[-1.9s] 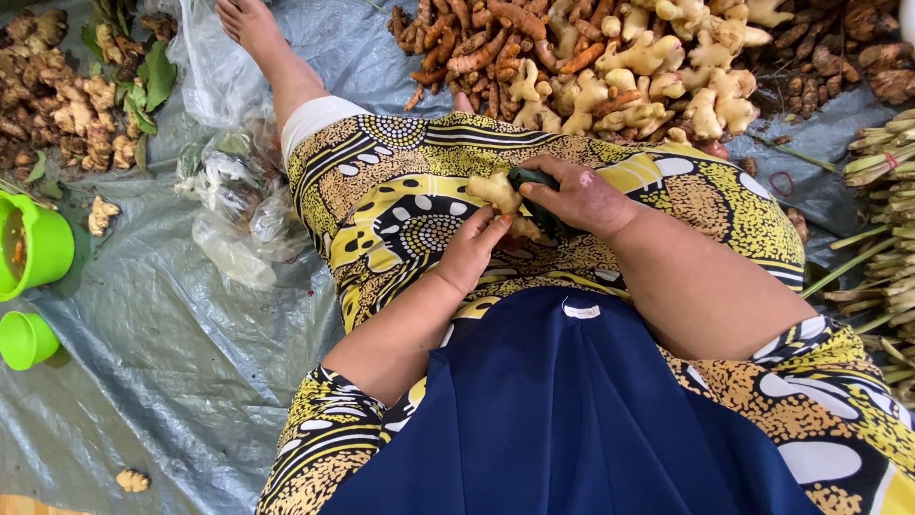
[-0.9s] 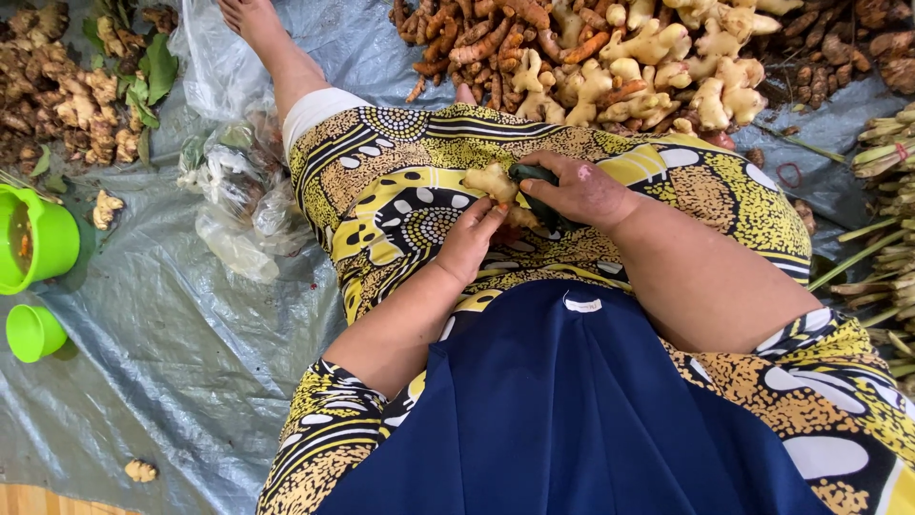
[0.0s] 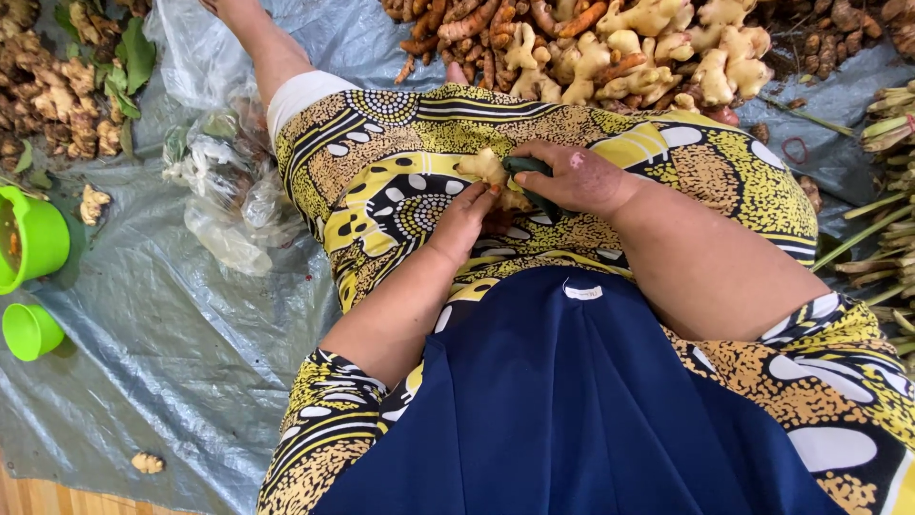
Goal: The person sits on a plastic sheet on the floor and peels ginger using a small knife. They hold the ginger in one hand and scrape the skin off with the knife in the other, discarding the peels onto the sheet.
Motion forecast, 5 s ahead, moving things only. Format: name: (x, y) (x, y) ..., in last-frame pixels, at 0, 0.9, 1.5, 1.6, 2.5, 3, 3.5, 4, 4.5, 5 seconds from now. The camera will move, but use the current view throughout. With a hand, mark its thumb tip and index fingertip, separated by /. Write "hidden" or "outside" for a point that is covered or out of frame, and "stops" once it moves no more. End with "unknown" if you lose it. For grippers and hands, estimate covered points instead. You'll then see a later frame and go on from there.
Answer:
large knobby ginger root: (490, 173) (488, 171) (487, 171) (488, 171) (492, 170) (490, 167) (489, 166) (489, 167) (483, 164) (503, 197)
dark green cloth: (529, 172) (526, 175) (524, 174) (525, 174) (525, 175) (523, 172) (522, 172) (523, 173) (525, 158) (500, 169)
right hand: (513, 174)/(508, 155) (512, 181)/(504, 162) (511, 185)/(505, 163) (511, 187)/(506, 164) (513, 184)/(504, 162) (518, 186)/(508, 163) (519, 185)/(507, 162) (519, 187)/(508, 164) (515, 163)/(507, 138) (500, 199)/(481, 158)

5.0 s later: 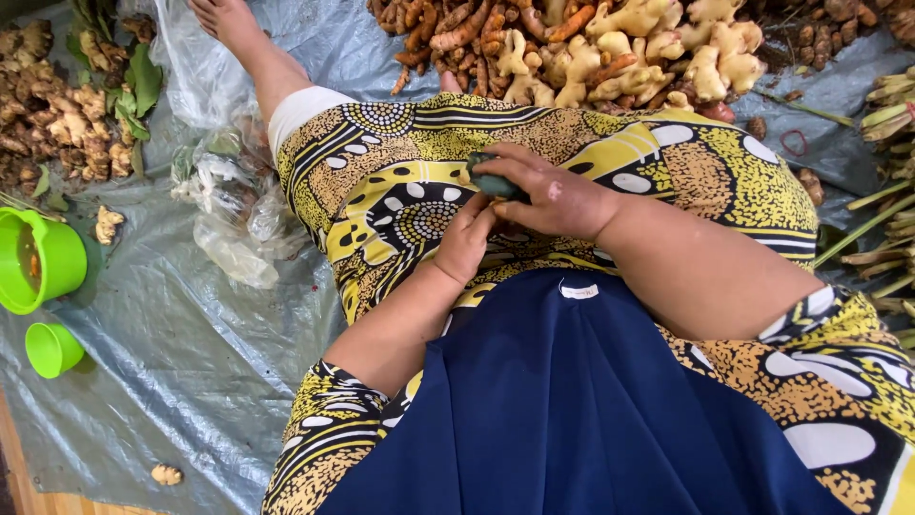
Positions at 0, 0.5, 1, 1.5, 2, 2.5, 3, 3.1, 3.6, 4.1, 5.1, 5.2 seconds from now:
large knobby ginger root: (499, 205) (510, 199) (510, 201) (511, 198) (510, 203) (510, 202) (508, 202) (507, 202) (507, 203) (508, 202) (483, 178) (484, 179)
dark green cloth: (493, 177) (511, 163) (511, 162) (516, 157) (512, 163) (512, 167) (514, 168) (514, 167) (513, 170) (515, 169) (515, 176) (515, 177)
left hand: (498, 202)/(509, 193) (521, 217)/(529, 219) (521, 219)/(521, 230) (527, 224)/(530, 224) (525, 217)/(524, 229) (524, 216)/(524, 230) (526, 219)/(522, 235) (526, 219)/(523, 235) (524, 218)/(520, 235) (523, 218)/(523, 233) (496, 193)/(509, 200) (497, 193)/(509, 200)
right hand: (494, 206)/(474, 167) (506, 183)/(497, 148) (506, 182)/(495, 147) (507, 173)/(499, 139) (502, 183)/(496, 150) (508, 188)/(504, 160) (515, 189)/(507, 156) (515, 190)/(505, 158) stops

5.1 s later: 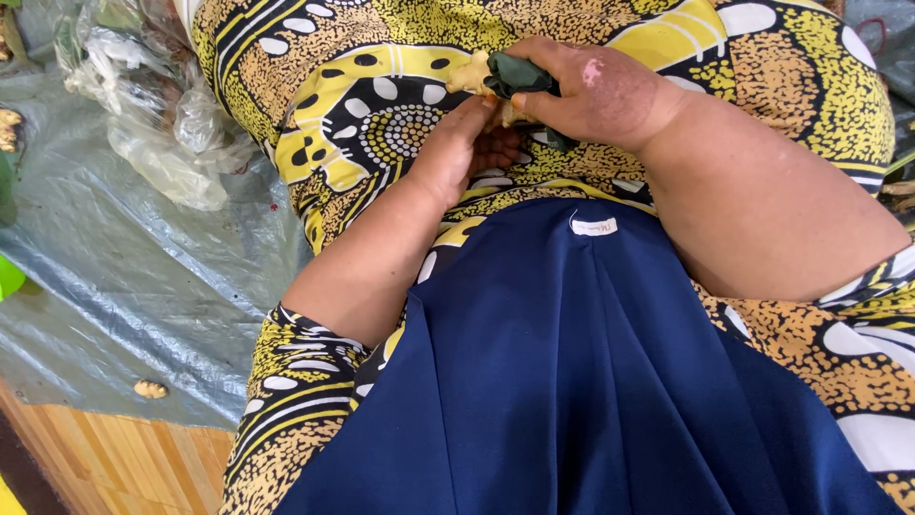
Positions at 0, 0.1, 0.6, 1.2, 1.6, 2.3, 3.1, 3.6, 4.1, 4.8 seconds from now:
large knobby ginger root: (476, 76) (476, 77) (477, 76) (478, 71) (477, 69) (472, 65) (481, 74) (522, 142) (529, 146) (532, 156)
dark green cloth: (519, 76) (519, 77) (519, 82) (518, 83) (520, 79) (519, 77) (525, 59) (502, 88) (515, 64) (512, 77)
left hand: (493, 99)/(508, 108) (494, 99)/(508, 108) (501, 103)/(514, 116) (504, 104)/(514, 110) (503, 103)/(515, 108) (493, 98)/(498, 115) (487, 101)/(503, 97) (506, 128)/(516, 131) (538, 145)/(538, 147) (525, 146)/(529, 147)
right hand: (518, 101)/(507, 55) (519, 103)/(508, 57) (518, 109)/(509, 66) (519, 108)/(506, 68) (520, 103)/(506, 64) (519, 105)/(511, 52) (521, 71)/(510, 31) (503, 103)/(471, 53) (515, 74)/(505, 37) (499, 93)/(489, 51)

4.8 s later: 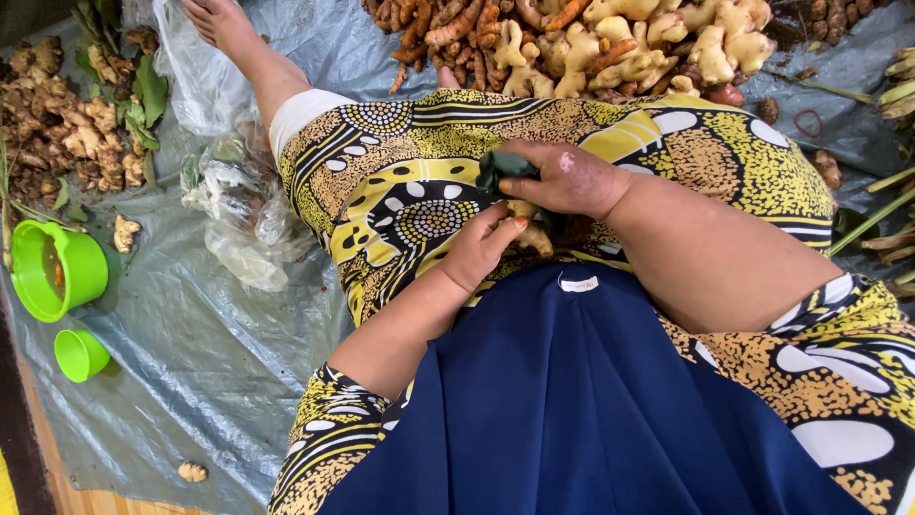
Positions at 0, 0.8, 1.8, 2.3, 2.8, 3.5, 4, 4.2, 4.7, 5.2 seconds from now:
large knobby ginger root: (528, 226) (471, 182) (455, 179) (453, 191) (462, 201) (491, 206) (490, 206) (490, 206) (485, 205) (498, 213)
dark green cloth: (506, 170) (501, 166) (504, 171) (502, 175) (497, 170) (499, 168) (499, 169) (499, 169) (519, 129) (493, 183)
left hand: (521, 219)/(525, 220) (481, 200)/(489, 186) (467, 193)/(481, 173) (451, 181)/(457, 181) (469, 199)/(483, 203) (522, 218)/(520, 208) (523, 218)/(521, 209) (525, 216)/(520, 210) (505, 213)/(507, 213) (532, 234)/(524, 232)
right hand: (497, 182)/(489, 154) (509, 180)/(496, 152) (498, 199)/(487, 163) (493, 195)/(485, 169) (498, 186)/(492, 158) (503, 184)/(494, 154) (506, 187)/(497, 159) (506, 186)/(497, 158) (522, 142)/(513, 111) (489, 200)/(475, 168)

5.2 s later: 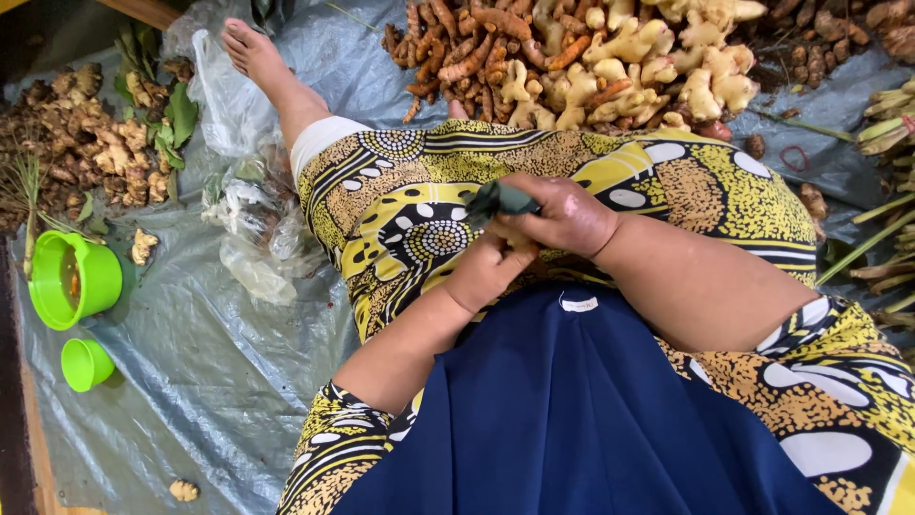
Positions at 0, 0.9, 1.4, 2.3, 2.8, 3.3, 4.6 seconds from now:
large knobby ginger root: (503, 232) (475, 189) (482, 187) outside outside outside outside
dark green cloth: (499, 202) (510, 157) (518, 202) outside outside outside hidden
left hand: (535, 251)/(527, 249) (471, 198)/(468, 173) (467, 189)/(475, 162) (452, 137)/(466, 130) (451, 140)/(467, 138) (452, 130)/(468, 133) (456, 132)/(470, 129)
right hand: (495, 217)/(483, 187) (507, 187)/(504, 155) (489, 218)/(483, 187) outside outside outside (646, 50)/(665, 26)

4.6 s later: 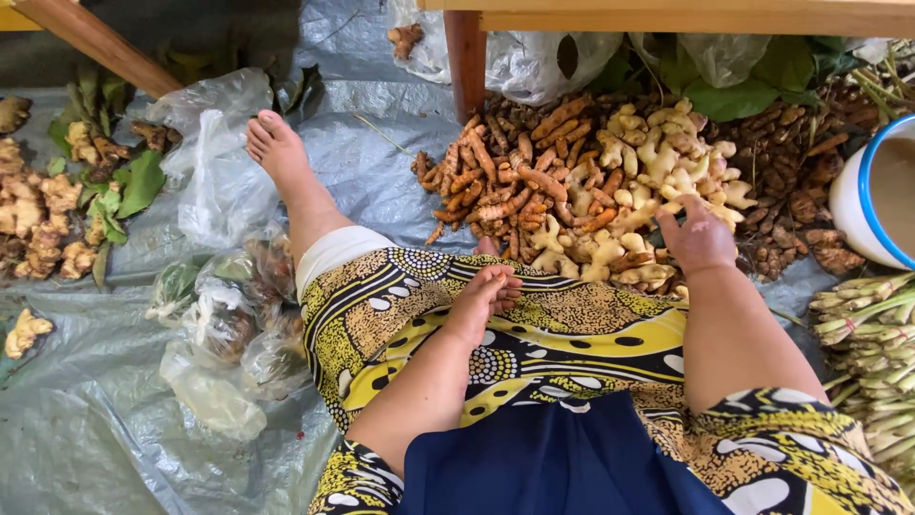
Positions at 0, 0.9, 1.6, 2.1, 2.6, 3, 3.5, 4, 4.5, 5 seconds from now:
dark green cloth: hidden (564, 374) (579, 357) (555, 340) (563, 360) (564, 415) (553, 392) (561, 376) (545, 374) (572, 343)
small pale ginger root: hidden (550, 385) (545, 365) (561, 369) (552, 367) (576, 357) (570, 355) (541, 377) (542, 396) (575, 411)
left hand: (503, 274)/(511, 271) (581, 389)/(572, 355) (550, 391)/(533, 355) (566, 396)/(552, 355) (545, 374)/(534, 352) (570, 405)/(587, 393) (539, 390)/(512, 345) (528, 374)/(528, 357) (523, 370)/(527, 370) (577, 419)/(572, 394)
right hand: (662, 230)/(675, 214) (557, 365)/(545, 335) (580, 358)/(574, 328) (571, 330)/(558, 314) (568, 354)/(554, 339) (554, 368)/(525, 352) (550, 389)/(582, 405) (540, 409)/(544, 363) (553, 380)/(545, 366) (564, 325)/(555, 317)

